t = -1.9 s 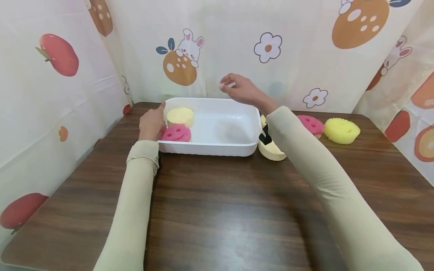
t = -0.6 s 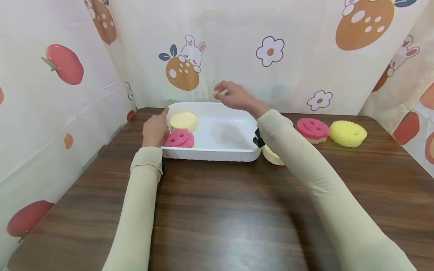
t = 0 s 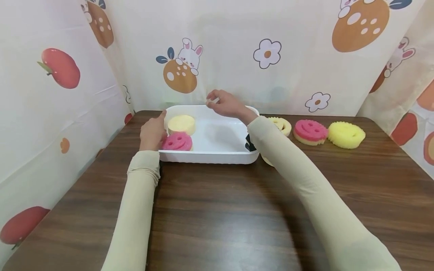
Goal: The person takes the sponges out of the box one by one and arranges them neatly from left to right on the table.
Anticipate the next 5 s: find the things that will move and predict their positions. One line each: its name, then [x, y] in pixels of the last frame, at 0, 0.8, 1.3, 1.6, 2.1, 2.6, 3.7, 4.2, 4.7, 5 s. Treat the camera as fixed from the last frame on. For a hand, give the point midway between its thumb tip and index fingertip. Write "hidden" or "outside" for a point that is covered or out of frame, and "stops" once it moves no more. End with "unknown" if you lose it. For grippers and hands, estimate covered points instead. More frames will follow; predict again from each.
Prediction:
right hand: [206, 101] [201, 107] [197, 108] [195, 109] [190, 113] [187, 115] stops

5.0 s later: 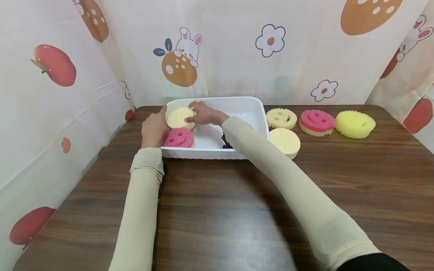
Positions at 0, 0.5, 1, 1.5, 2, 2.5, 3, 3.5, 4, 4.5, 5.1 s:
pale yellow round sponge: [180, 118] [180, 118] [181, 117] [186, 116] [189, 111] [192, 109] [194, 104] [199, 100] [199, 92] [208, 91] [221, 89]
right hand: [186, 113] [186, 114] [187, 113] [192, 109] [195, 103] [199, 102] [202, 97] [207, 91] [208, 83] [217, 82] [232, 78]

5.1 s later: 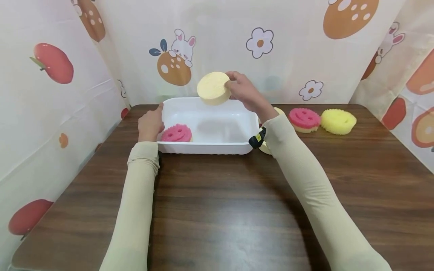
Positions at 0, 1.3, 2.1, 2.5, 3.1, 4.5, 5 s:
pale yellow round sponge: [214, 88] [246, 91] [274, 98] [285, 106] [296, 117] [306, 137] [305, 137]
right hand: [224, 78] [259, 81] [288, 89] [300, 95] [308, 103] [319, 126] [319, 127]

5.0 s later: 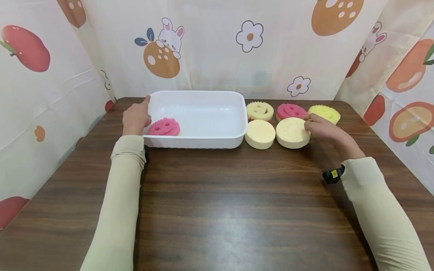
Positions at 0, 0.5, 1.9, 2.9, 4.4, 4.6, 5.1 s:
right hand: [306, 123] [306, 126] [306, 122] [296, 107] [277, 96] [275, 95] [269, 91]

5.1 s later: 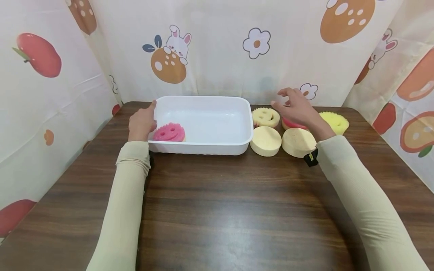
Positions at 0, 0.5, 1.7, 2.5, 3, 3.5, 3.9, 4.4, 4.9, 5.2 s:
right hand: [276, 97] [269, 94] [251, 84] [236, 83] [225, 82] [217, 82] [211, 82] [203, 85] [190, 88] [185, 92]

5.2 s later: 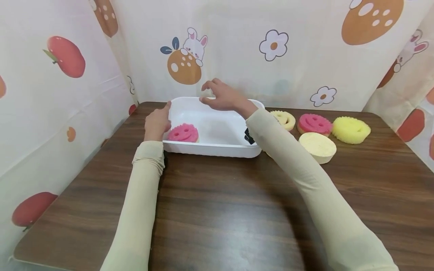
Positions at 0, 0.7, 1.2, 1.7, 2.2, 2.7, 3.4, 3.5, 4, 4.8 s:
right hand: [201, 94] [192, 100] [189, 106] [189, 111] [187, 116] [188, 120] [186, 126] stops

